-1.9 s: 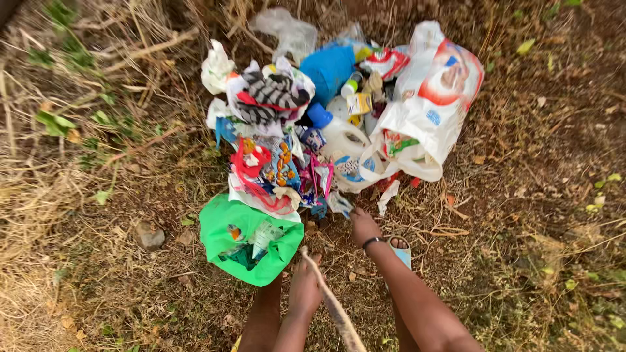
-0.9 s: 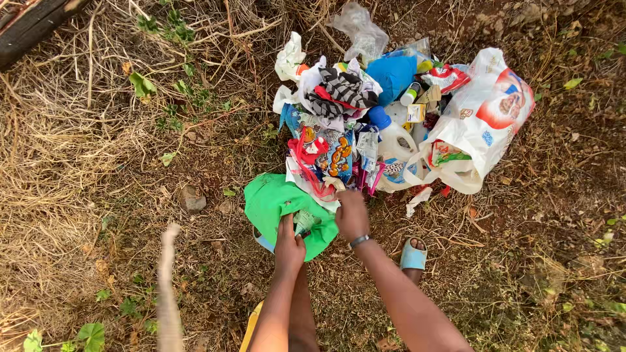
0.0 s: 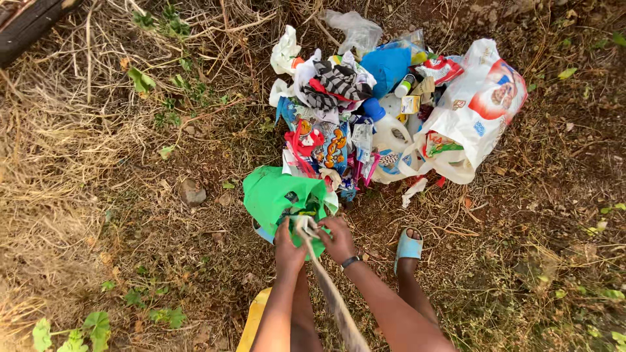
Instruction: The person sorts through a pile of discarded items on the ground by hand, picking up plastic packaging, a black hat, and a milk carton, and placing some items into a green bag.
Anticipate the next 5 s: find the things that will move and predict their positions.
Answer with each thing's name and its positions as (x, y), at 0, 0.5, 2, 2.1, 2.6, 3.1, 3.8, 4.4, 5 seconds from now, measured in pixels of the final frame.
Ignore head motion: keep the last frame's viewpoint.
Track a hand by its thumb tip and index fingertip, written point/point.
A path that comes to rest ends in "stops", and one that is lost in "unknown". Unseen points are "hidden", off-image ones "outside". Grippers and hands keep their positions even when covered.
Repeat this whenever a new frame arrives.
flattened white and blue milk carton: (306, 225) (352, 221) (353, 243) (345, 244) (351, 247) (353, 243) (355, 229) (361, 222) (377, 151)
left hand: (309, 241)/(285, 217) (326, 245)/(326, 226) (332, 230)/(336, 227) (330, 231)/(332, 228) (342, 241)/(342, 228) (346, 237)/(345, 226) (335, 231)/(339, 227) (351, 228)/(344, 211) (310, 229)/(299, 222)
right hand: (319, 231)/(321, 223) (363, 220)/(367, 217) (358, 267)/(348, 259) (357, 269)/(348, 262) (360, 245)/(367, 215) (360, 240)/(368, 224) (377, 222)/(371, 213) (372, 219)/(374, 213) (386, 161)/(391, 162)

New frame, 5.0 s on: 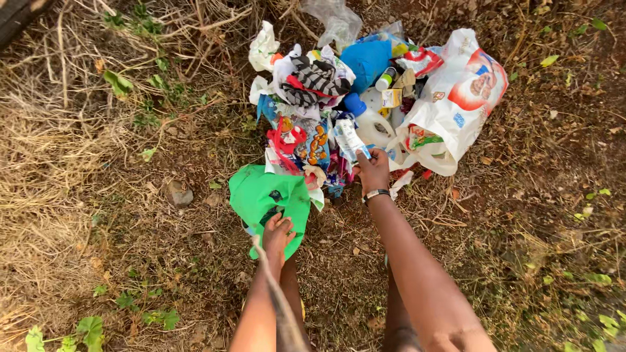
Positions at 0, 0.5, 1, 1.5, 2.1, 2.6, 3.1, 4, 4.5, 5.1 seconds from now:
flattened white and blue milk carton: (350, 142) (341, 129) stops
clear printed plastic bread bag: hidden hidden hidden (262, 207) (302, 200) (307, 181) (316, 180) (332, 179) (322, 186) (304, 183)
left hand: (288, 220)/(279, 214) (241, 198)/(246, 188) (214, 198)/(236, 187) (220, 202)/(236, 192) (276, 208)/(277, 203) (290, 205)/(285, 193) (301, 204)/(293, 197) (306, 200)/(288, 180) (308, 206)/(299, 200) (307, 207)/(303, 198)
right hand: (360, 151)/(365, 151) (332, 190)/(337, 182) (280, 237)/(266, 227) (280, 225)/(264, 215) (318, 224)/(311, 213) (329, 238)/(315, 225) (321, 205)/(342, 178) (341, 199)/(340, 186) (332, 203)/(332, 191) (309, 224)/(312, 209)

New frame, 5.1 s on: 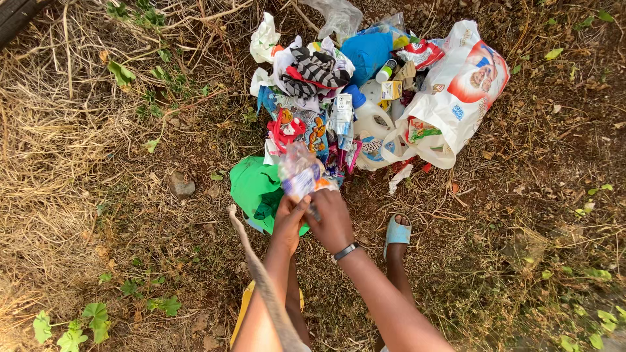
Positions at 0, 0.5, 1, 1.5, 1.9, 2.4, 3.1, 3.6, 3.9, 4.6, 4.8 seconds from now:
green fabric bag: (261, 192) (261, 192) (261, 192) (274, 192) (266, 194) (264, 196) (266, 188) stops
clear printed plastic bread bag: (304, 174) (303, 186) (325, 123) (319, 111) stops
pink wrapper: hidden hidden hidden hidden hidden hidden (286, 205) (292, 205) (294, 206) (301, 201) (300, 204)
crumpled beige plastic film: hidden hidden hidden hidden hidden hidden (299, 198) (320, 182) (336, 177) (332, 124) (282, 117)
left hand: (307, 198)/(303, 188) (298, 191)/(294, 186) (310, 137)/(305, 130) (273, 212)/(268, 198) (282, 245)/(290, 243) (278, 245)/(283, 236) (285, 211)/(285, 207) (284, 208)/(281, 200) (287, 209)/(283, 200) (299, 208)/(291, 196) (299, 210)/(289, 191)
right hand: (308, 214)/(311, 200) (316, 227)/(311, 214) (349, 206)/(344, 196) (317, 216)/(308, 207) (296, 212)/(291, 204) (293, 212)/(297, 218) (311, 229)/(304, 217) (337, 197)/(333, 186) (352, 183)/(349, 172) (356, 149)/(363, 135) (338, 168)/(336, 163)

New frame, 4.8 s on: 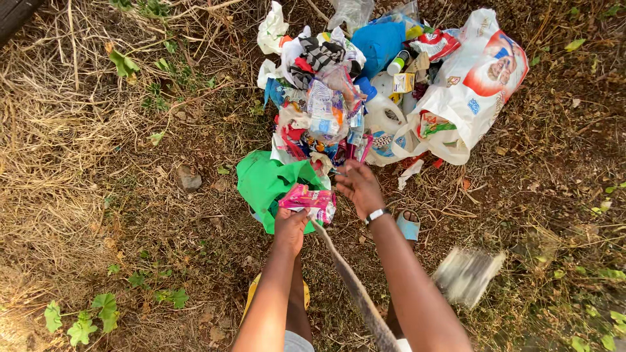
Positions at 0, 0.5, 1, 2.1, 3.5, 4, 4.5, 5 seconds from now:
green fabric bag: (274, 186) (274, 186) (278, 192) (281, 197) (275, 195) (274, 190) stops
pink wrapper: (309, 202) (319, 202) (351, 146) (345, 147) (353, 141) stops
yellow Weetabix packet: (295, 206) (295, 206) (295, 206) (295, 206) (301, 210) (300, 211) (321, 187) (355, 188)
left hand: (308, 209)/(298, 189) (311, 211)/(306, 195) (300, 217)/(302, 209) (271, 208)/(259, 195) (300, 233)/(302, 225) (290, 245)/(296, 225) (312, 226)/(307, 217) (327, 197)/(329, 192)
right hand: (349, 167)/(347, 161) (332, 207)/(329, 203) (362, 154)/(364, 150) (342, 155)/(351, 134) (309, 222)/(307, 215) (312, 219)/(306, 215) (343, 193)/(344, 193) (373, 200)/(370, 190)

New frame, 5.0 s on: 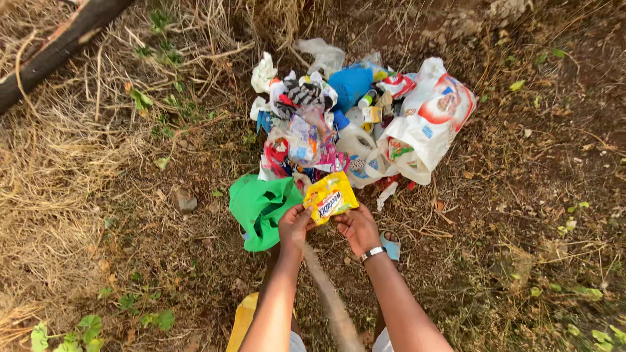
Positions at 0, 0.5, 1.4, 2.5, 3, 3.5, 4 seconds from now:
yellow Weetabix packet: (331, 198) (336, 198) (338, 198) (343, 218) (328, 218) (319, 214) (312, 220)
left hand: (309, 208)/(310, 205) (312, 207)/(314, 208) (321, 210)/(323, 208) (322, 225)/(328, 219) (307, 216)/(313, 215) (312, 224)/(313, 224) (312, 228)/(312, 221)
right hand: (349, 210)/(347, 202) (358, 205)/(357, 200) (363, 214)/(367, 197) (357, 211)/(358, 199) (353, 216)/(346, 204) (337, 218)/(342, 194) (322, 223)/(316, 204)

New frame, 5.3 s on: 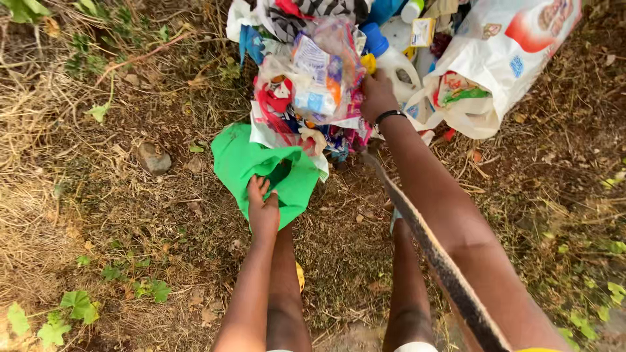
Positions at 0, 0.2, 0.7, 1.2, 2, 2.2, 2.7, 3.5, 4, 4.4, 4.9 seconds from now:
yellow Weetabix packet: (367, 66) (367, 75) (379, 76) stops
brown and white sachet: hidden hidden hidden hidden hidden (297, 190) (344, 190) (366, 216) (369, 215) stops
left hand: (275, 192)/(253, 174) (261, 186)/(238, 172) (261, 173)/(240, 159) (264, 173)/(242, 141) (271, 210)/(269, 196) (281, 207)/(272, 191) (328, 198)/(329, 199) (354, 208)/(350, 203) (357, 201)/(351, 204) (345, 202)/(346, 200) (347, 206)/(345, 199)
right hand: (369, 100)/(363, 89) (374, 102)/(368, 75) (331, 183)/(319, 175) (301, 184)/(290, 166) (295, 191)/(285, 173) (314, 195)/(310, 185) (356, 197)/(361, 192) (370, 200)/(374, 188) (388, 188)/(387, 193) (389, 191)/(389, 188) (386, 194)/(389, 189)

